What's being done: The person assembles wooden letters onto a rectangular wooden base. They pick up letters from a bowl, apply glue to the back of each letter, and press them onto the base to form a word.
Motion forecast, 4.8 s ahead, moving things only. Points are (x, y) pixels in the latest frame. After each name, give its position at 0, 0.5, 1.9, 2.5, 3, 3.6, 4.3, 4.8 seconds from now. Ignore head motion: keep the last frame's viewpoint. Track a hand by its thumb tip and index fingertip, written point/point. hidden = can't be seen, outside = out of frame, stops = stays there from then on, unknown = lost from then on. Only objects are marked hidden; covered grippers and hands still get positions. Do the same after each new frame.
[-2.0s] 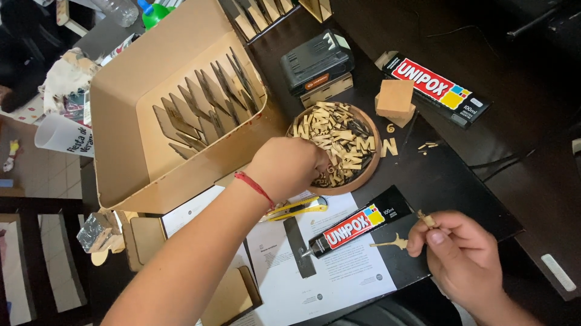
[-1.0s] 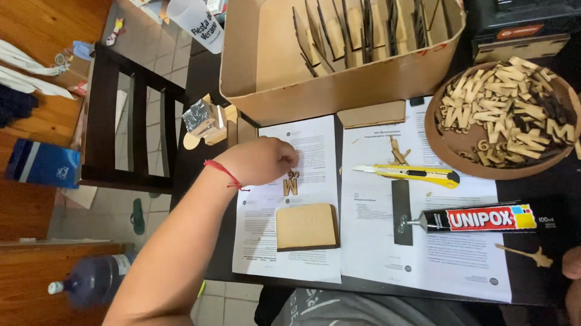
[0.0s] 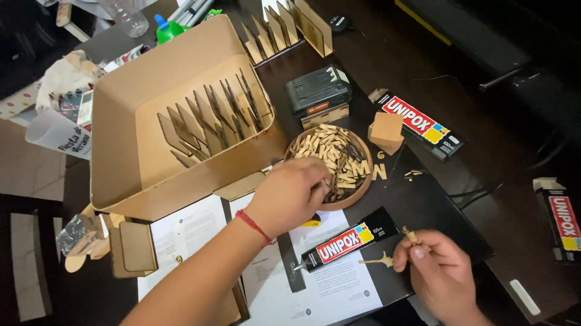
wooden letter M: hidden hidden (185, 278) (137, 251) (151, 259) (145, 256) (140, 263) (140, 263)
wooden glue applicator stick: (412, 238) (409, 238) (399, 255) (202, 256) (188, 259) (189, 250) (190, 242) (184, 249)
left hand: (322, 185)/(324, 188) (326, 183)/(331, 177) (176, 280)/(191, 272) (121, 262)/(139, 230) (138, 260)/(154, 253) (138, 262)/(138, 247) (131, 268)/(135, 261) (132, 269)/(136, 263)
right hand: (415, 249)/(405, 244) (414, 250)/(403, 244) (401, 259)/(393, 258) (196, 267)/(206, 258) (181, 256)/(188, 250) (190, 254)/(194, 255) (192, 244)/(191, 242) (187, 251)/(189, 250)

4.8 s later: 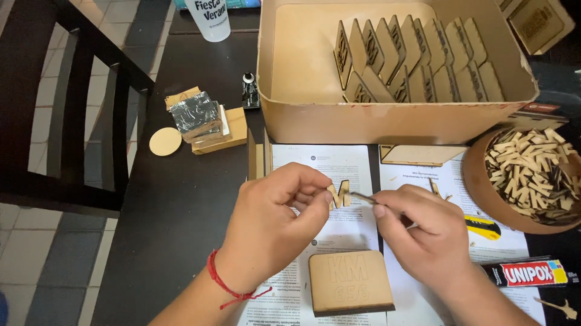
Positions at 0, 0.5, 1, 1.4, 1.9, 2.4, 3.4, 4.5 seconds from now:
wooden letter M: (339, 195) (338, 195) (338, 195) (337, 196) (338, 197) (339, 203) (343, 210) (347, 209)
wooden glue applicator stick: (370, 200) (370, 207) (362, 208) (361, 214) (373, 208) (370, 216) (378, 221) (375, 216)
left hand: (323, 197)/(328, 192) (322, 197)/(327, 194) (322, 197)/(327, 194) (321, 198)/(326, 194) (322, 197)/(327, 195) (322, 203)/(328, 199) (323, 209)/(331, 210) (331, 207)/(336, 207)
right hand: (380, 205)/(375, 204) (380, 212)/(376, 212) (378, 211)/(370, 210) (379, 213)/(372, 217) (387, 212)/(380, 209) (388, 214)/(379, 212) (396, 217)/(386, 220) (393, 211)/(385, 207)

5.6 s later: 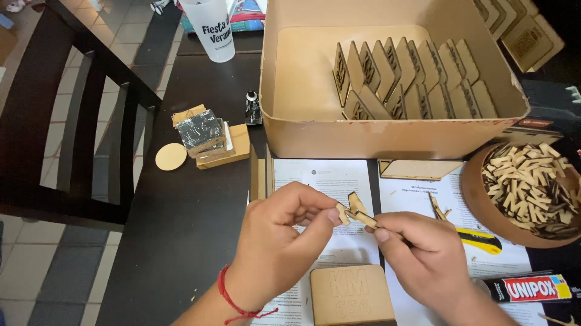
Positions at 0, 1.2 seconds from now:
wooden letter M: (350, 209) (354, 224)
wooden glue applicator stick: (370, 222) (379, 232)
left hand: (333, 215)/(333, 215) (350, 250)/(363, 206)
right hand: (380, 232)/(374, 232) (389, 237)/(382, 247)

